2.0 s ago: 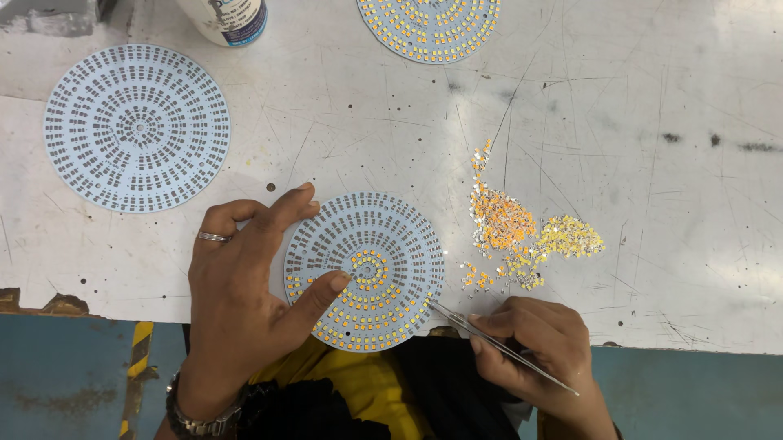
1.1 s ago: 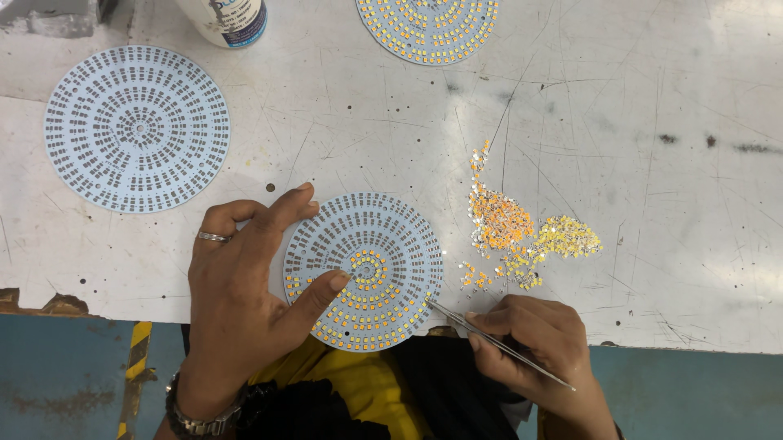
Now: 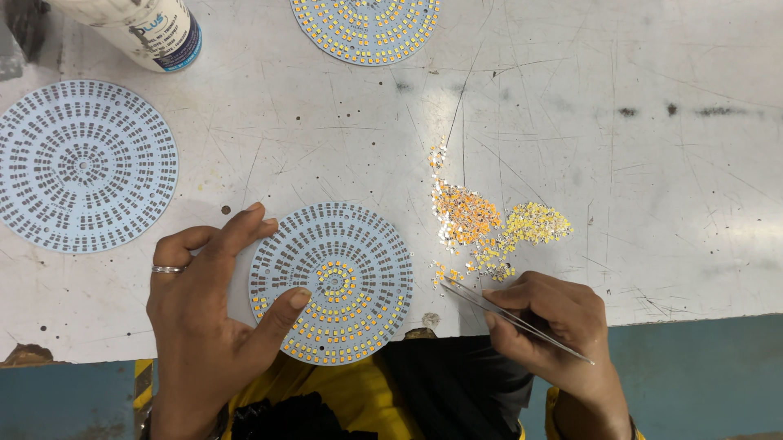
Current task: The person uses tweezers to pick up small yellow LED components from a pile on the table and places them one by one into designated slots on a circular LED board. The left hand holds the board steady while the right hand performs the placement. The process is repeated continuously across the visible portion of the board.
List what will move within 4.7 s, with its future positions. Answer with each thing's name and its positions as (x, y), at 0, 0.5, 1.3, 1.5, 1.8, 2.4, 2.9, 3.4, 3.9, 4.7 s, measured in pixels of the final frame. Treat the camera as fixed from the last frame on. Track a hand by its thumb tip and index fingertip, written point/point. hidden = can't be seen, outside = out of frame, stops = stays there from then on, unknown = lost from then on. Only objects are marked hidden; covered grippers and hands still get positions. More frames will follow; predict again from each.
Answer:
metal tweezers: (517, 321) (486, 331) (535, 335) (523, 333) (515, 337) (486, 331) (477, 330) (519, 316) (514, 313) (478, 332)
partly filled round LED board: (330, 282) (331, 288) (329, 297) (330, 296) (329, 295) (330, 293) (328, 299) stops
left hand: (310, 286)/(253, 212) (313, 292)/(258, 213) (312, 300)/(257, 223) (313, 300)/(257, 226) (310, 299)/(254, 226) (314, 295)/(258, 217) (316, 299)/(257, 220) (312, 301)/(254, 222) (312, 309)/(262, 226) (319, 312)/(264, 223)
right hand: (489, 314)/(500, 299) (459, 334)/(462, 319) (499, 325)/(509, 312) (491, 328)/(502, 310) (485, 332)/(491, 312) (458, 334)/(461, 316) (453, 335)/(456, 315) (491, 309)/(496, 295) (489, 303)/(496, 289) (457, 339)/(459, 319)

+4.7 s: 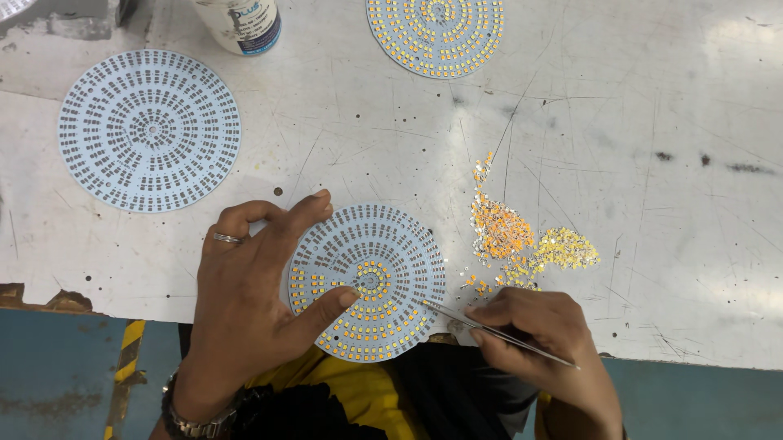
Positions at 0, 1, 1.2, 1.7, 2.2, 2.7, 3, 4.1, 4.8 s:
metal tweezers: (499, 334) (537, 322) (536, 322) (534, 326) (535, 324) (532, 322) (532, 327) (555, 326) (535, 313)
left hand: (357, 291)/(319, 198) (348, 291)/(312, 200) (343, 292)/(309, 200) (345, 291)/(308, 198) (344, 291)/(307, 198) (344, 286)/(307, 195) (346, 283)/(314, 192) (341, 278)/(308, 192) (337, 278)/(306, 194)
right hand: (477, 338)/(482, 319) (509, 315)/(520, 300) (509, 313)/(518, 298) (507, 319)/(517, 301) (506, 315)/(517, 300) (505, 313)/(515, 300) (501, 315)/(509, 306) (526, 311)/(536, 302) (510, 303)/(521, 288)

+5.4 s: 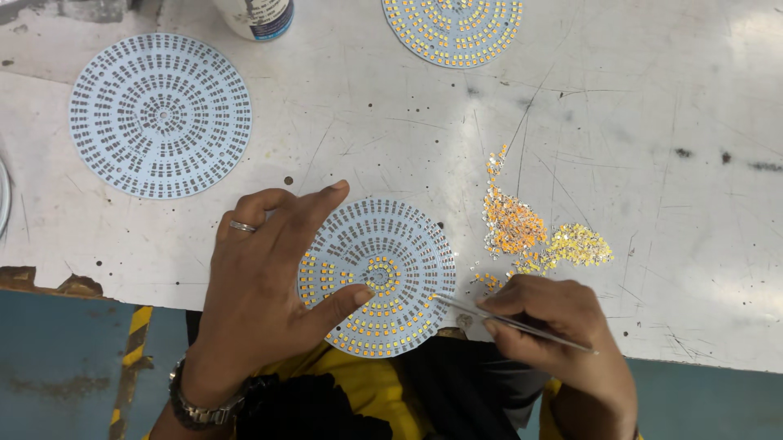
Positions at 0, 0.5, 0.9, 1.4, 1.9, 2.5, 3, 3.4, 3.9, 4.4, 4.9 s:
metal tweezers: (516, 325) (514, 321) (567, 361) (577, 353) (558, 351) (560, 345) (555, 344) (548, 335) (551, 343) (541, 363) (497, 349)
left hand: (375, 291)/(336, 185) (371, 294)/(339, 189) (353, 291)/(329, 199) (335, 272)/(299, 197) (337, 268)/(299, 193) (340, 270)/(300, 195) (341, 268)/(301, 195) (346, 271)/(304, 193) (348, 271)/(310, 195) (363, 275)/(332, 193) (378, 269)/(336, 184)
right hand: (491, 327)/(492, 307) (490, 327)/(489, 304) (532, 354)/(539, 335) (548, 330)/(556, 327) (533, 339)/(543, 325) (533, 330)/(545, 318) (528, 329)/(538, 317) (520, 328)/(534, 309) (523, 338)/(536, 319) (511, 337)/(522, 335) (466, 333)/(480, 323)

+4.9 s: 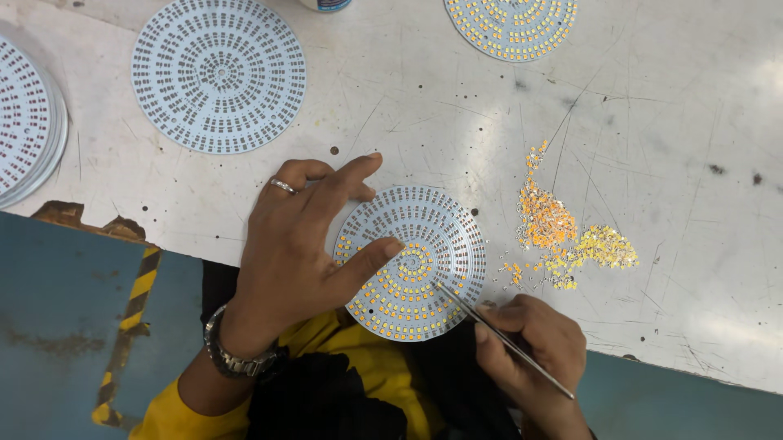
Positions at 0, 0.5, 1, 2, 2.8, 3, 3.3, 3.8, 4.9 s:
metal tweezers: (505, 341) (496, 342) (593, 339) (607, 327) (582, 345) (588, 350) (571, 352) (558, 345) (562, 341)
partly filled round LED board: (410, 263) (408, 262) (401, 266) (407, 262) (395, 266) stops
left hand: (401, 246)/(371, 158) (400, 242)/(368, 155) (381, 243)/(358, 157) (390, 241)/(368, 157) (374, 239)/(350, 162) (369, 240)/(345, 164) (367, 241)/(340, 167) (369, 243)/(340, 169) (373, 244)/(341, 170)
right hand: (475, 322)/(490, 314) (466, 325)/(482, 315) (571, 318)/(576, 315) (587, 301)/(593, 301) (562, 318)/(571, 316) (567, 326)/(574, 321) (544, 330)/(556, 322) (531, 330)/(547, 320) (538, 323)/(554, 313)

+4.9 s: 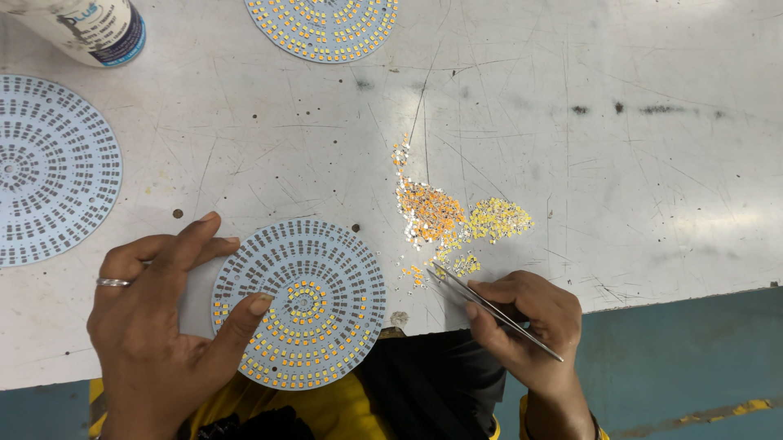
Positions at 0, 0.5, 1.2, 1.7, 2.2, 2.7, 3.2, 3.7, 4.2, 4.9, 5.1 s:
metal tweezers: (495, 312) (431, 342) (436, 325) (514, 303) (512, 312) (508, 306) (506, 314) (501, 308) (506, 305) (437, 323) (436, 324)
left hand: (270, 286)/(206, 222) (289, 280)/(228, 206) (289, 281)/(230, 207) (274, 285)/(216, 217) (270, 286)/(210, 221) (266, 285)/(204, 222) (266, 284)/(205, 221) (267, 284)/(205, 224) (272, 287)/(210, 220) (303, 293)/(245, 203) (307, 290)/(245, 201)
right hand: (470, 302)/(481, 287) (403, 335)/(415, 323) (408, 324)/(414, 308) (487, 291)/(497, 289) (482, 301)/(495, 294) (481, 295)/(493, 289) (475, 299)/(487, 295) (474, 300)/(486, 287) (479, 300)/(489, 287) (407, 324)/(414, 306) (405, 326)/(412, 306)

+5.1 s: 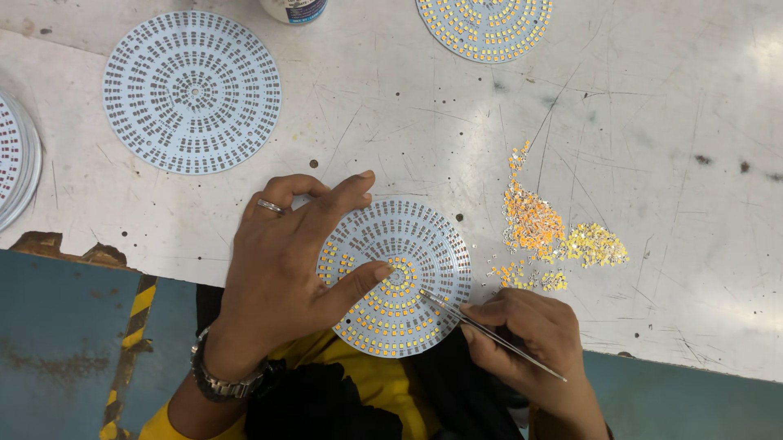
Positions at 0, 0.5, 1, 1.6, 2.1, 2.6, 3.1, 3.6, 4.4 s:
metal tweezers: (494, 336) (560, 366) (549, 364) (543, 355) (551, 351) (508, 317) (515, 313) (594, 340) (576, 334)
partly filled round LED board: (393, 277) (384, 281) (373, 282) (376, 281) (386, 280) (396, 275) (397, 275) (388, 282) (386, 282)
left hand: (391, 269)/(363, 173) (370, 266)/(343, 178) (358, 261)/(327, 182) (363, 263)/(330, 183) (371, 265)/(344, 179) (394, 263)/(365, 173) (400, 263)/(369, 172) (375, 266)/(353, 182) (373, 266)/(346, 187)
right hand: (462, 330)/(473, 313) (529, 349)/(540, 339) (519, 348)/(532, 339) (518, 343)/(528, 329) (522, 337)/(535, 325) (480, 315)/(487, 300) (486, 316)/(493, 299) (565, 319)/(575, 320) (548, 319)/(562, 314)

